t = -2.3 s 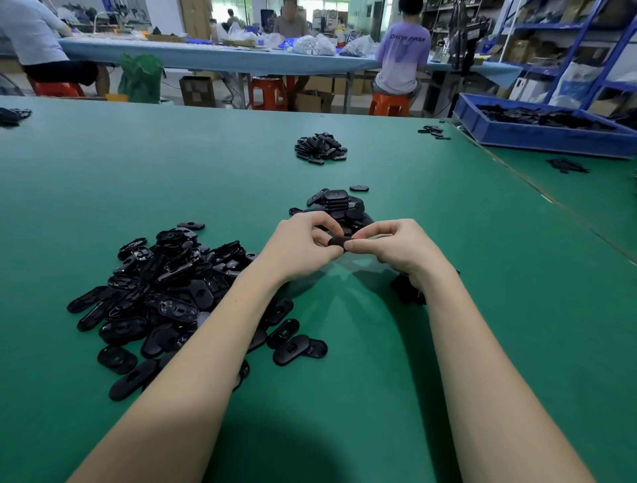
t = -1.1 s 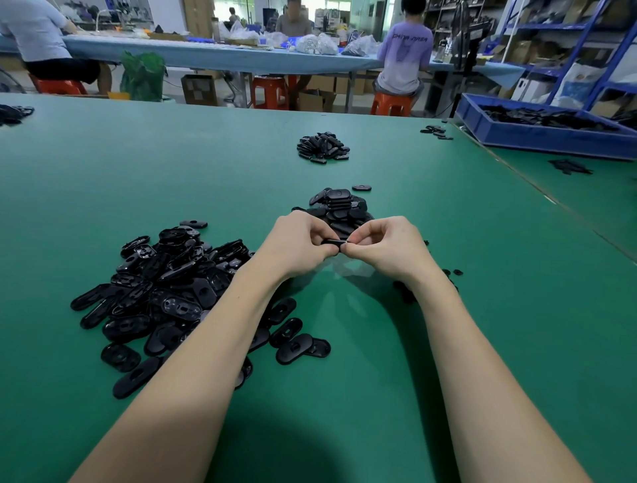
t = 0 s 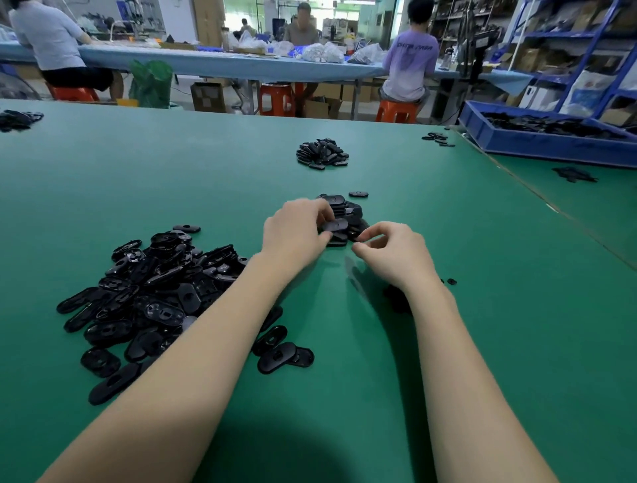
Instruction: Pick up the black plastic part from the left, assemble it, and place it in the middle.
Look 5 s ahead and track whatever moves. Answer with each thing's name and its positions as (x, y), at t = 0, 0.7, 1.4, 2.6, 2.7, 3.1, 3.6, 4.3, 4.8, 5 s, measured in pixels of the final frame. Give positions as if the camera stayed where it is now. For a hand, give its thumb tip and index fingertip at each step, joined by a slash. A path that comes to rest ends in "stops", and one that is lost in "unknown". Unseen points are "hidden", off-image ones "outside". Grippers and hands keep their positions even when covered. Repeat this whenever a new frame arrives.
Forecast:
black oval plastic part: (334, 226) (335, 200) stops
black oval plastic part: hidden hidden (293, 267) (330, 252) (331, 253) (329, 248) (335, 250) (339, 248) (330, 246) (327, 251)
small black round insert: hidden hidden hidden hidden (363, 248) (341, 247) (344, 247) hidden hidden hidden
left hand: (328, 227)/(331, 214) (326, 200)/(327, 194) (303, 210)/(306, 231) (324, 247)/(337, 247) (326, 250)/(337, 246) (326, 254)/(335, 242) (333, 255)/(337, 231) (339, 250)/(342, 225) (330, 247)/(337, 241) (330, 248)/(334, 245)
right hand: (356, 243)/(360, 241) (352, 249)/(350, 252) (284, 276)/(293, 257) (378, 254)/(374, 254) (365, 249)/(362, 246) (347, 250)/(342, 248) (347, 249)/(344, 245) (342, 247)/(350, 248) (331, 253)/(341, 251) (331, 256)/(339, 254)

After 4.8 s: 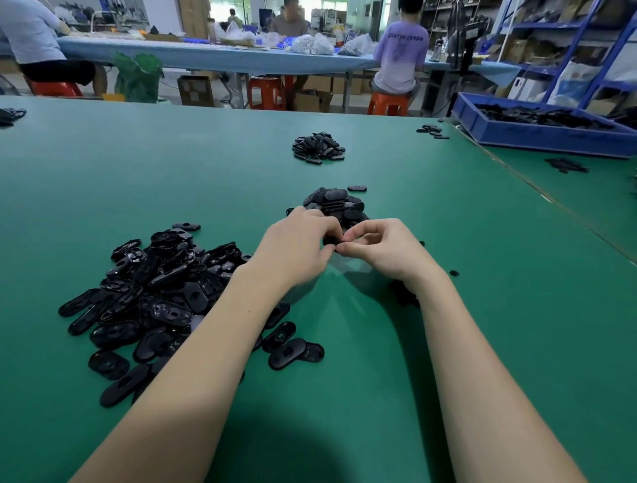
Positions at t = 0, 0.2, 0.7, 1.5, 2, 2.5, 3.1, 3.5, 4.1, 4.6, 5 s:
black oval plastic part: (333, 241) (330, 246) (334, 249) (335, 243) (344, 205) hidden hidden hidden hidden hidden hidden
black oval plastic part: hidden hidden hidden hidden hidden hidden hidden hidden (295, 269) (333, 255) (350, 240)
left hand: (333, 242)/(341, 236) (333, 243)/(337, 240) (335, 247)/(336, 248) (332, 243)/(328, 236) (317, 240)/(323, 242) (318, 242)/(328, 247) (261, 212)/(284, 221) (259, 220)/(269, 227) (282, 241)/(285, 246) (309, 230)/(318, 239) (343, 243)/(352, 241)
right hand: (335, 248)/(345, 246) (335, 251)/(342, 248) (339, 255)/(344, 253) (340, 254)/(339, 239) (354, 210)/(349, 200) (349, 225)/(346, 217) (307, 247)/(304, 247) (269, 279)/(256, 247) (307, 263)/(296, 253) (336, 239)/(334, 238) (360, 236)/(359, 234)

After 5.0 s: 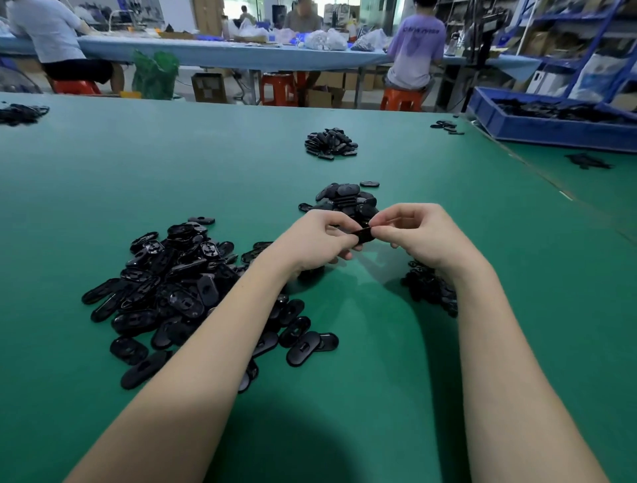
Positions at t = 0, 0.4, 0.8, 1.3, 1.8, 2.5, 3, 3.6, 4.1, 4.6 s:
left hand: (355, 237)/(364, 236) (355, 235)/(367, 232) (351, 243)/(361, 236) (348, 246)/(358, 224) (354, 242)/(360, 226) (354, 249)/(359, 235) (353, 249)/(358, 233) (358, 249)/(356, 231) (360, 246)/(358, 230) (362, 242)/(357, 224)
right hand: (373, 231)/(371, 229) (415, 251)/(411, 251) (414, 261)/(413, 260) (375, 238)/(376, 236) (368, 233)/(364, 229) (357, 234)/(359, 232) (360, 240)/(361, 238) (362, 237)/(361, 236) (364, 240)/(363, 236) (361, 231)/(366, 229)

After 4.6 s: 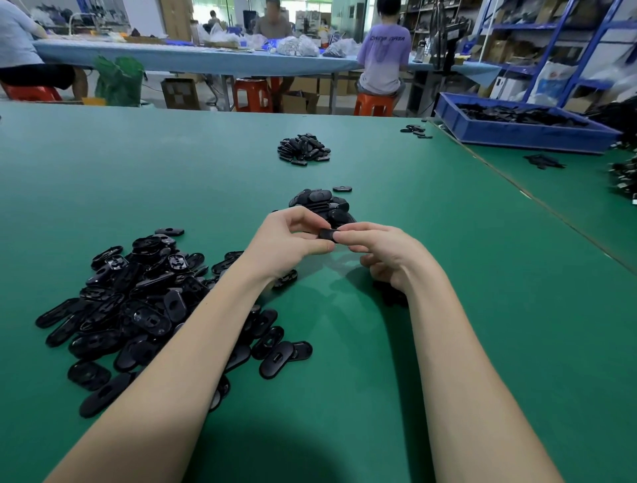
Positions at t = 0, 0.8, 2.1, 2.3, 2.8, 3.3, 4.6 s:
black oval plastic part: (327, 235) (333, 234) (328, 247) (327, 249) (320, 238) stops
left hand: (333, 248)/(327, 230) (325, 244)/(331, 228) (322, 261)/(322, 249) (320, 262)/(319, 250) (320, 247)/(319, 231) (323, 251)/(323, 234) (316, 249)/(319, 236)
right hand: (333, 237)/(337, 235) (340, 235)/(335, 237) (328, 254)/(331, 251) (328, 256)/(331, 252) (329, 237)/(330, 234) (328, 242)/(329, 241) (321, 241)/(334, 241)

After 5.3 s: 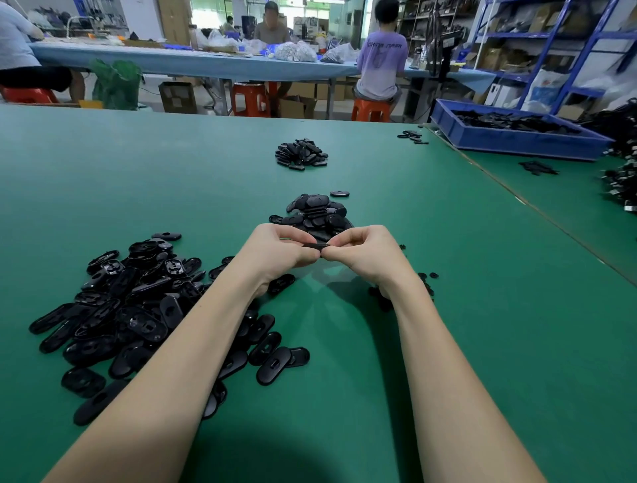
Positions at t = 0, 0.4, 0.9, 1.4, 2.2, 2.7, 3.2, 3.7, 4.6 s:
black oval plastic part: (317, 246) (315, 246) (315, 245) (318, 238) (320, 217) hidden hidden hidden hidden
black oval plastic part: (281, 284) (281, 284) (281, 284) (281, 284) (281, 284) (287, 270) (327, 247) (323, 248) (321, 267)
left hand: (316, 259)/(315, 247) (315, 256)/(313, 244) (317, 259)/(315, 246) (317, 246)/(316, 235) (316, 216)/(311, 212) (296, 221)/(306, 223) (322, 259)/(322, 245) (321, 260)/(318, 246) (320, 273)/(315, 261)
right hand: (323, 252)/(328, 252) (321, 251)/(328, 252) (323, 250)/(328, 249) (325, 241)/(331, 238) (336, 241)/(333, 244) (297, 264)/(295, 267) (342, 235)/(339, 243) (377, 239)/(375, 232) (372, 247)/(366, 246)

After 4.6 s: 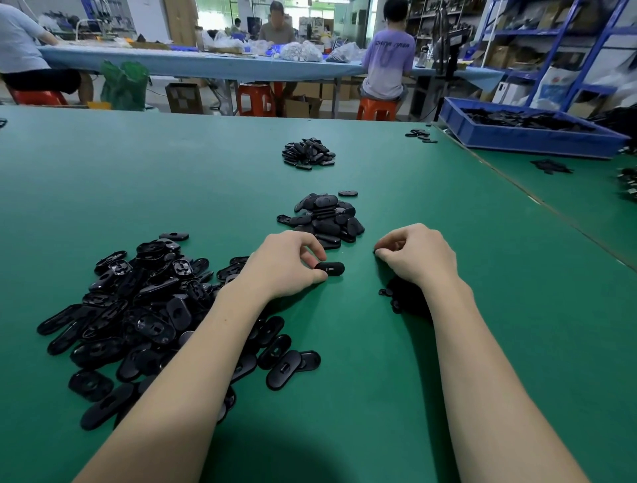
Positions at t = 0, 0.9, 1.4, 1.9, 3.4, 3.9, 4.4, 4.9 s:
black oval plastic part: (330, 268) (308, 238) (325, 236) (326, 236) (333, 237) (335, 237) stops
small black round insert: (376, 252) (379, 244) (381, 240) (363, 231) (342, 232) (341, 233) hidden hidden
left hand: (329, 274)/(324, 262) (309, 238)/(309, 229) (323, 246)/(327, 228) (320, 250)/(326, 232) (331, 251)/(334, 231) (336, 251)/(338, 230) (335, 252)/(338, 232) (328, 250)/(336, 240)
right hand: (383, 248)/(376, 246) (379, 238)/(369, 238) (387, 238)/(380, 229) (366, 224)/(361, 230) (343, 238)/(342, 233) (341, 238)/(340, 234) (339, 244)/(347, 238) (332, 252)/(341, 245)

